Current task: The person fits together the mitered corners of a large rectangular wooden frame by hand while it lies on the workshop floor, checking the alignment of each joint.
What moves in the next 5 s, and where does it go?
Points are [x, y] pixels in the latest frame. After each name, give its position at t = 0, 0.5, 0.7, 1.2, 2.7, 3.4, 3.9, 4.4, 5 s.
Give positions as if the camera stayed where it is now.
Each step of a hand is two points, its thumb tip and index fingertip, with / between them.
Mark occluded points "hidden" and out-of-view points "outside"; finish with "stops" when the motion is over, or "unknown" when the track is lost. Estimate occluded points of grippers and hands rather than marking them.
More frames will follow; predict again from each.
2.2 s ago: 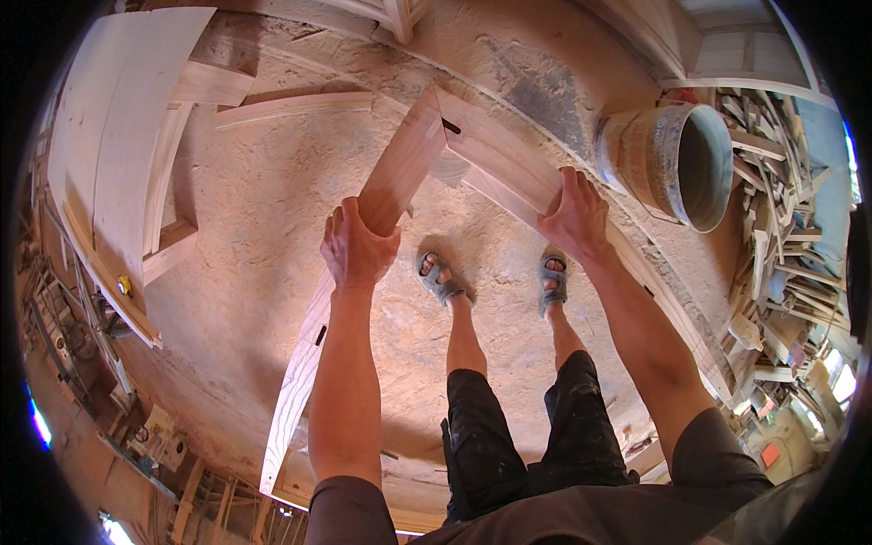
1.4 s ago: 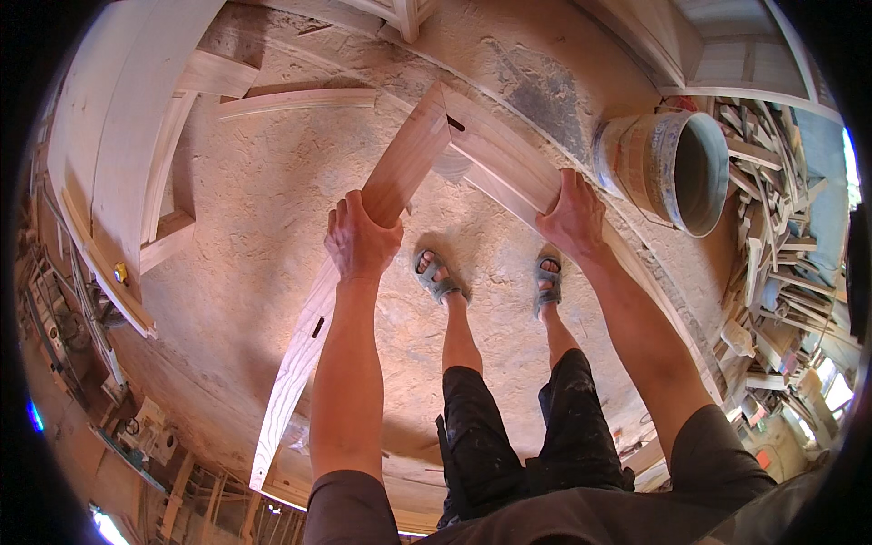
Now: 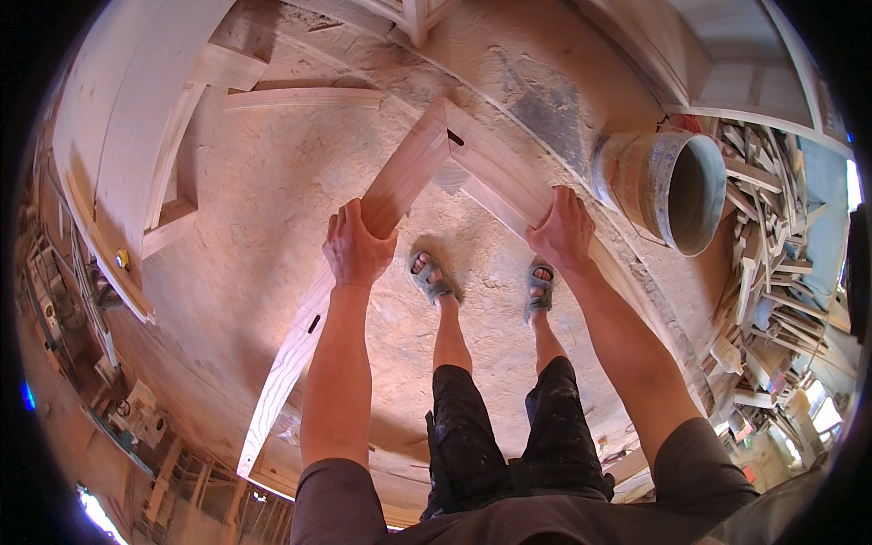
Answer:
large rectangular wooden frame: [443, 134] [442, 136] [444, 135] [441, 137] [440, 143] [431, 134] [691, 380] stops
left hand: [390, 229]/[361, 204] [391, 230]/[360, 206] [390, 227]/[362, 207] [421, 194]/[383, 176] [404, 203]/[374, 165] [363, 274]/[354, 224] [394, 385]/[394, 348] [558, 427]/[568, 403] [665, 422]/[673, 409]
right hand: [537, 224]/[555, 190] [537, 224]/[554, 193] [538, 222]/[555, 193] [536, 225]/[552, 193] [533, 223]/[549, 193] [509, 430]/[519, 416] [502, 464]/[509, 452] [553, 490]/[556, 483] [643, 460]/[647, 459]

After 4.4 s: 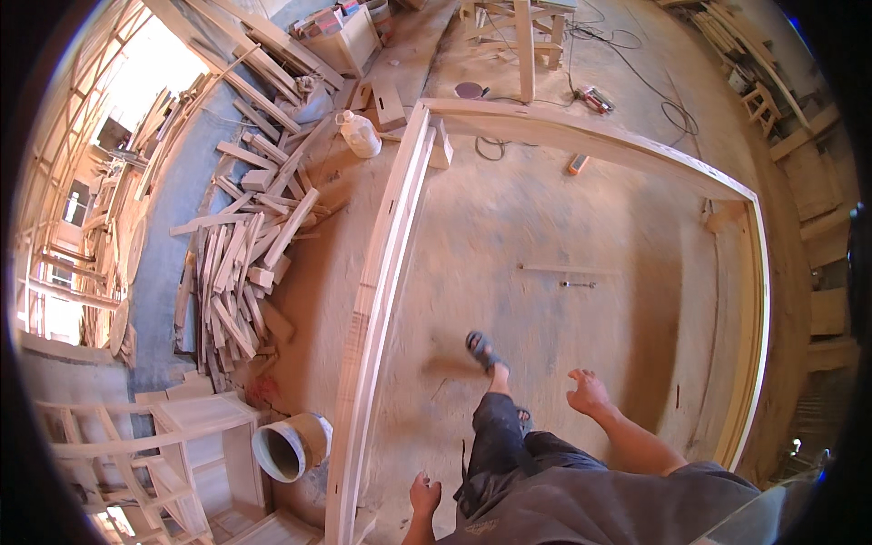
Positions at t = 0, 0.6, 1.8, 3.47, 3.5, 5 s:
large rectangular wooden frame: [422, 136] [422, 136] [427, 153] [437, 154] [437, 154] [443, 148]
left hand: [438, 484]/[422, 475] [418, 276]/[403, 267] [422, 149]/[406, 145] stops
right hand: [570, 394]/[570, 377] [516, 181]/[516, 165] [476, 125]/[472, 114] stops

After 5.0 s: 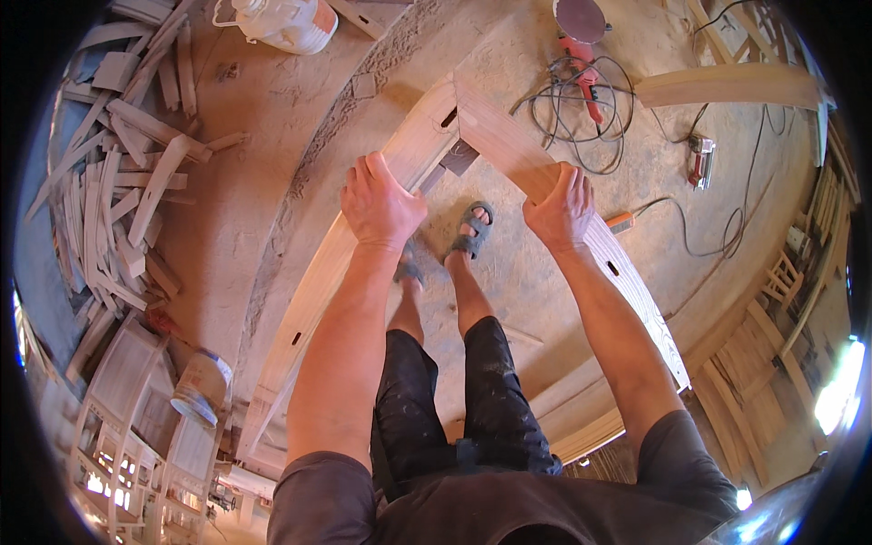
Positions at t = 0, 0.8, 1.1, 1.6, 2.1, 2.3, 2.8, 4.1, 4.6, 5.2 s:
large rectangular wooden frame: [456, 109] [477, 94] [450, 90] [243, 436] [243, 436] [243, 436] [245, 434] stops
left hand: [409, 189]/[380, 161] [403, 227]/[368, 185] [371, 377]/[343, 364] [411, 447]/[403, 440] [355, 470]/[354, 469] [333, 468]/[332, 468] [262, 454]/[259, 459] [262, 449]/[259, 453] stops
right hand: [537, 193]/[559, 164] [551, 185]/[576, 151] [523, 206]/[546, 157] [392, 350]/[382, 333] [271, 443]/[262, 437] [253, 443]/[241, 439] stops

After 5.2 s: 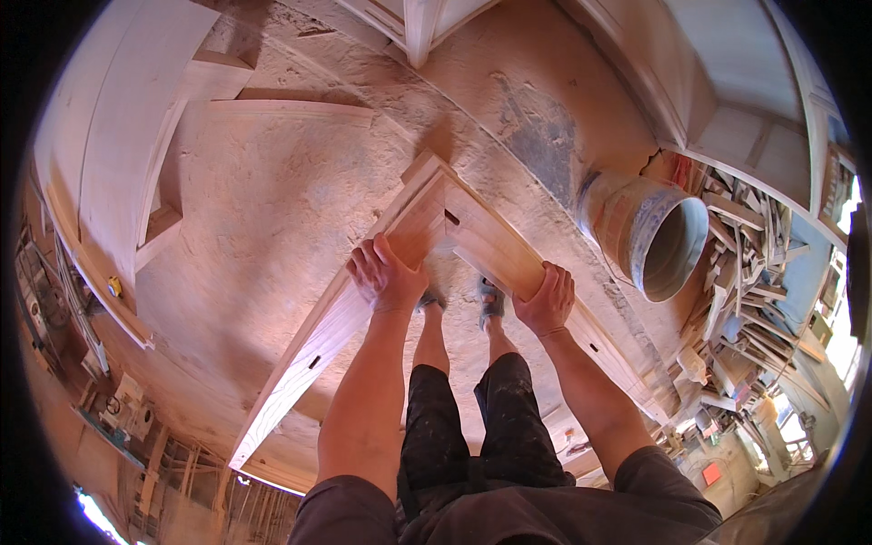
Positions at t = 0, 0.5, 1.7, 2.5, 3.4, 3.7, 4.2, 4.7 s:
large rectangular wooden frame: [443, 204] [446, 203] [294, 340] [294, 340] [234, 397] stops
left hand: [415, 258]/[382, 234] [416, 255]/[384, 226] [428, 468]/[416, 466] [390, 472]/[392, 468] [277, 469]/[270, 471] stops
right hand: [518, 286]/[544, 261] [525, 285]/[548, 259] [428, 392]/[425, 378] [272, 443]/[258, 433] [247, 445]/[228, 440] stops

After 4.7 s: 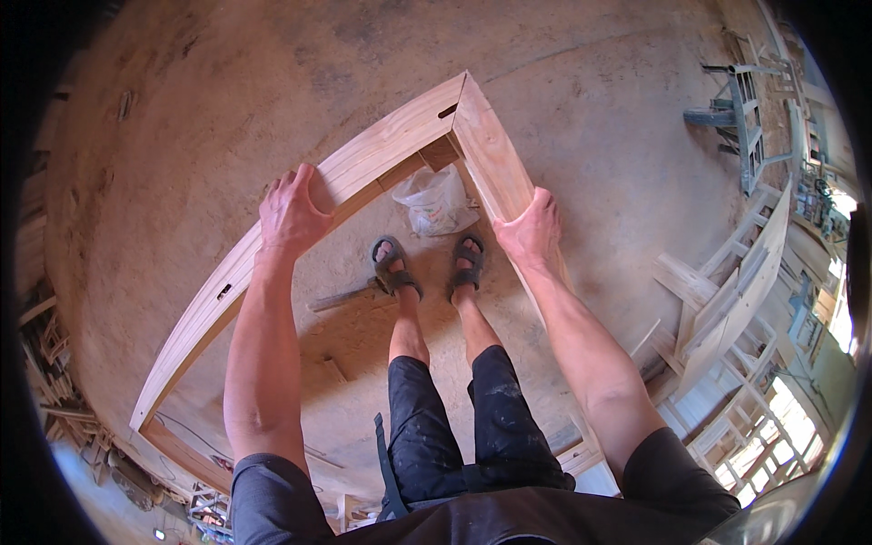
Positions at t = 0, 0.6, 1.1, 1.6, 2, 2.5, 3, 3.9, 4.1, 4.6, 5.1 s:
large rectangular wooden frame: [459, 104] [464, 103] [466, 102] [474, 97] [489, 94] [484, 95] [460, 110] [474, 103] [138, 419] stops
left hand: [323, 208]/[311, 178] [326, 211]/[310, 174] [327, 211]/[311, 173] [323, 205]/[311, 177] [324, 203]/[316, 173] [332, 205]/[316, 171] [332, 210]/[312, 174] [331, 219]/[301, 171] [349, 289]/[301, 259] [408, 468]/[396, 467] [343, 495]/[345, 492]
right hand: [501, 217]/[534, 191] [502, 221]/[536, 192] [506, 218]/[536, 192] [506, 218]/[536, 192] [510, 215]/[540, 192] [506, 219]/[540, 191] [498, 219]/[532, 194] [500, 208]/[529, 189] [518, 197]/[547, 173] [419, 263]/[408, 232] [212, 418]/[202, 407]

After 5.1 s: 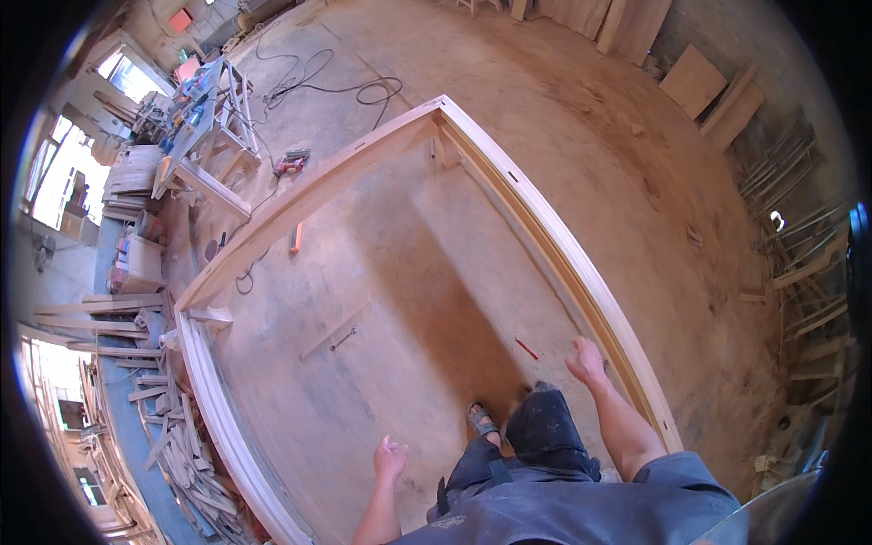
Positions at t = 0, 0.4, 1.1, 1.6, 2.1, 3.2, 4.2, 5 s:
left hand: [409, 449]/[389, 439] [390, 395]/[373, 388] [411, 140]/[403, 125] [429, 133]/[426, 120] [429, 138]/[425, 125] [426, 136]/[424, 124] [429, 131]/[425, 122] [430, 128]/[425, 120]
right hand: [574, 359]/[575, 344] [535, 234]/[540, 226] [476, 142]/[488, 141] [454, 126]/[468, 124] [451, 128]/[466, 121] [449, 125]/[463, 123] [456, 132]/[466, 111] [456, 131]/[467, 111]

